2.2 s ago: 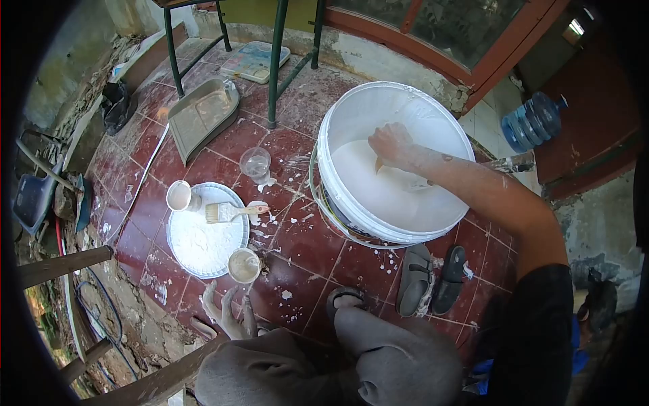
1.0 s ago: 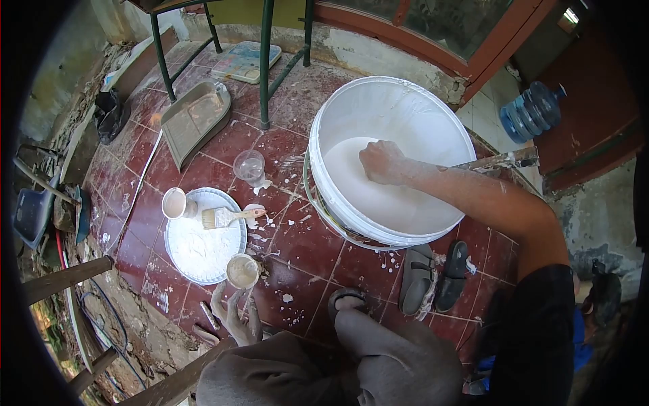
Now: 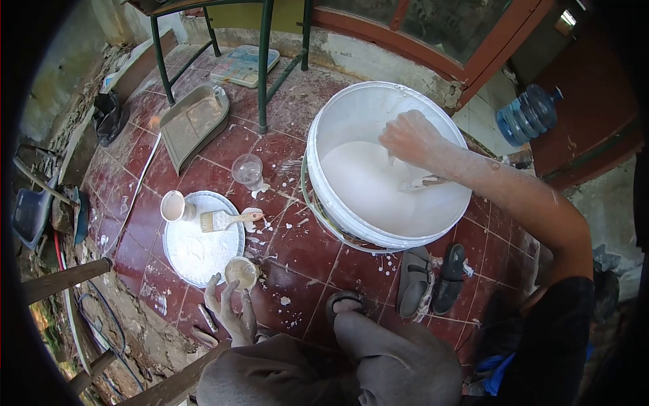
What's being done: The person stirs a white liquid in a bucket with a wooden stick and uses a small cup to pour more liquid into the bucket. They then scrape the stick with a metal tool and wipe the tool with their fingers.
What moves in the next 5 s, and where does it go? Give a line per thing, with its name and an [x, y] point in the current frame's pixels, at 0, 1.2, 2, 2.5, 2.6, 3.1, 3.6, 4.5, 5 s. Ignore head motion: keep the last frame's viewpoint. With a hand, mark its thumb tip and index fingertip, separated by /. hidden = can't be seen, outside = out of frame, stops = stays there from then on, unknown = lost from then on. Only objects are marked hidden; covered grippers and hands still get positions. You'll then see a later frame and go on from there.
wooden stirring stick: [436, 181] [436, 181] [436, 181] [436, 181] [436, 181] [462, 171] [414, 124] [394, 130] [446, 147]
small plastic cup: [393, 157] [366, 167] [374, 163] [402, 172] [402, 177] hidden hidden hidden hidden
left hand: [243, 295]/[234, 283] [243, 300]/[235, 291] [359, 169]/[369, 145] [400, 193]/[407, 173] [396, 191]/[399, 175] [379, 158]/[371, 160] [368, 158]/[361, 162] stops
right hand: [396, 144]/[401, 145] [369, 165]/[373, 163] [407, 176]/[394, 158] [422, 197]/[423, 191] [426, 196]/[426, 190] [500, 157]/[511, 146] [439, 64]/[448, 89] [426, 75]/[440, 92] [467, 95]/[482, 111]

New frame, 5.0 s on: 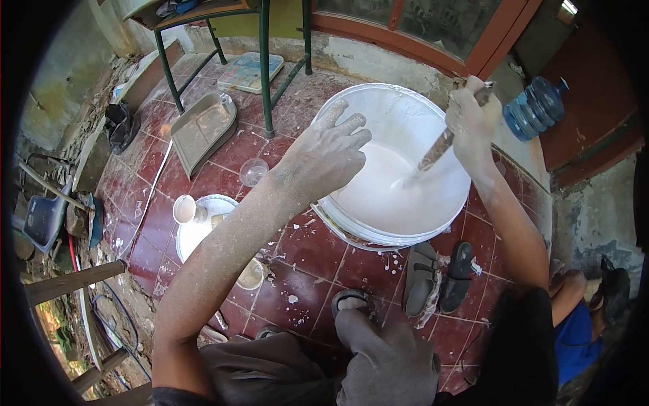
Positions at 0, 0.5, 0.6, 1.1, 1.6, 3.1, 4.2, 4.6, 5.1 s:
wooden stirring stick: [442, 144] [408, 170] [421, 166] [377, 136] [444, 111] [380, 128] [376, 132] [409, 147] [364, 119]
left hand: [354, 161]/[350, 164] [346, 158]/[342, 162] [347, 158]/[343, 162] [350, 160]/[348, 161] [351, 160]/[349, 162] [348, 148]/[344, 153] [344, 155]/[343, 156] [337, 157]/[336, 159] [337, 163]/[336, 164]
right hand: [453, 91]/[469, 106] [411, 116]/[429, 130] [417, 113]/[434, 125] [388, 80]/[398, 94] [469, 60]/[484, 70] [392, 73]/[405, 74] [411, 86]/[384, 102] [425, 78]/[410, 107] [396, 56]/[377, 87]

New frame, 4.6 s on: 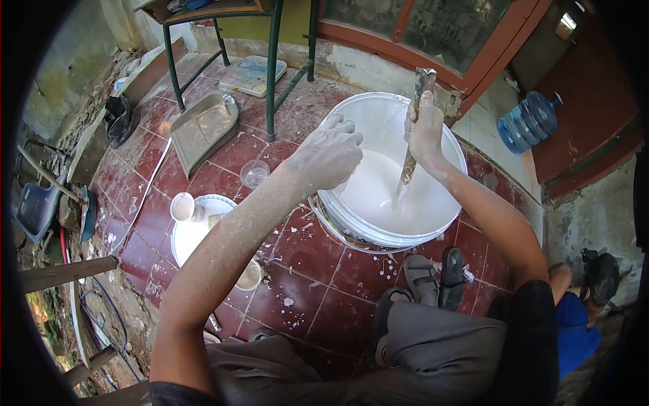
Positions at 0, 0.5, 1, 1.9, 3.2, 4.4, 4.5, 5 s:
wooden stirring stick: [411, 154] [372, 125] [415, 116] [410, 150] [403, 154] [432, 143] [436, 152] [463, 136]
small plastic cup: [340, 184] [346, 183] [349, 184] [351, 183] [353, 182] stops
left hand: [344, 160]/[343, 162] [343, 166]/[342, 168] [351, 168]/[350, 168] [353, 165]/[352, 162] [359, 163]/[353, 159] [364, 161]/[356, 157] [364, 161]/[356, 157] [358, 159]/[358, 157]
right hand: [430, 90]/[414, 116] [404, 69]/[384, 96] [451, 65]/[428, 84] [428, 90]/[411, 119] [413, 87]/[400, 118] [494, 94]/[460, 115] [481, 91]/[454, 117] [551, 79]/[527, 93]

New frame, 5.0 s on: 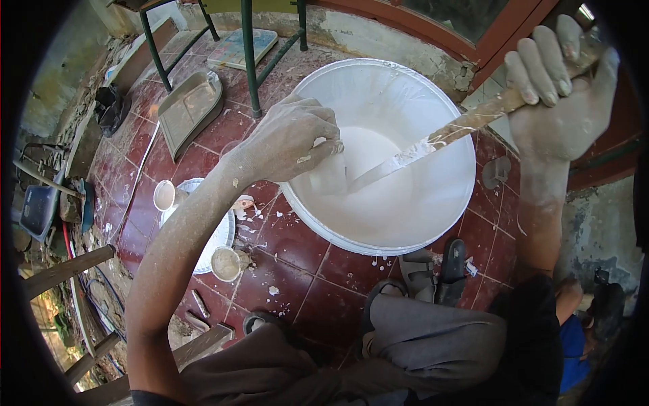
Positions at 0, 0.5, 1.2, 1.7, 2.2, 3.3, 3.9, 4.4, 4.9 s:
wooden stirring stick: [469, 121] [450, 119] [377, 99] [439, 143] [355, 80] [381, 80] [431, 131] [386, 130] [396, 94]

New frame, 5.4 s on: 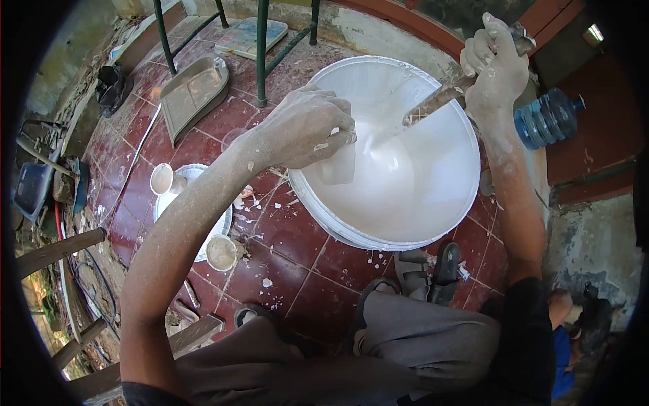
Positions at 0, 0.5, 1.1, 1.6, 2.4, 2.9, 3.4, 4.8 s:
wooden stirring stick: [447, 92] [399, 96] [401, 107] [405, 97] [405, 90] [420, 88] stops
right hand: [485, 18]/[486, 37] [408, 49]/[411, 72] [391, 60]/[405, 83] [413, 50]/[430, 72] [388, 56]/[400, 69] [408, 36]/[418, 53] [466, 28]/[422, 29] [468, 26]/[428, 54]

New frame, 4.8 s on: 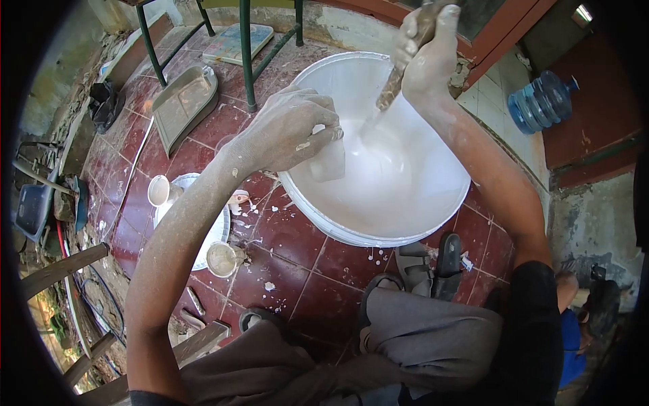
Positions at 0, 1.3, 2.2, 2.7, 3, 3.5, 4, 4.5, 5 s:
wooden stirring stick: [396, 79] [394, 112] [390, 113] [417, 100] [414, 103] [427, 105] [429, 107] [440, 128] [452, 103]
right hand: [444, 11]/[407, 44] [432, 41]/[397, 77] [399, 49]/[385, 94] [446, 48]/[413, 80] [440, 46]/[407, 80] [495, 48]/[450, 72] [515, 59]/[458, 74] [558, 51]/[511, 67] [550, 55]/[500, 33]

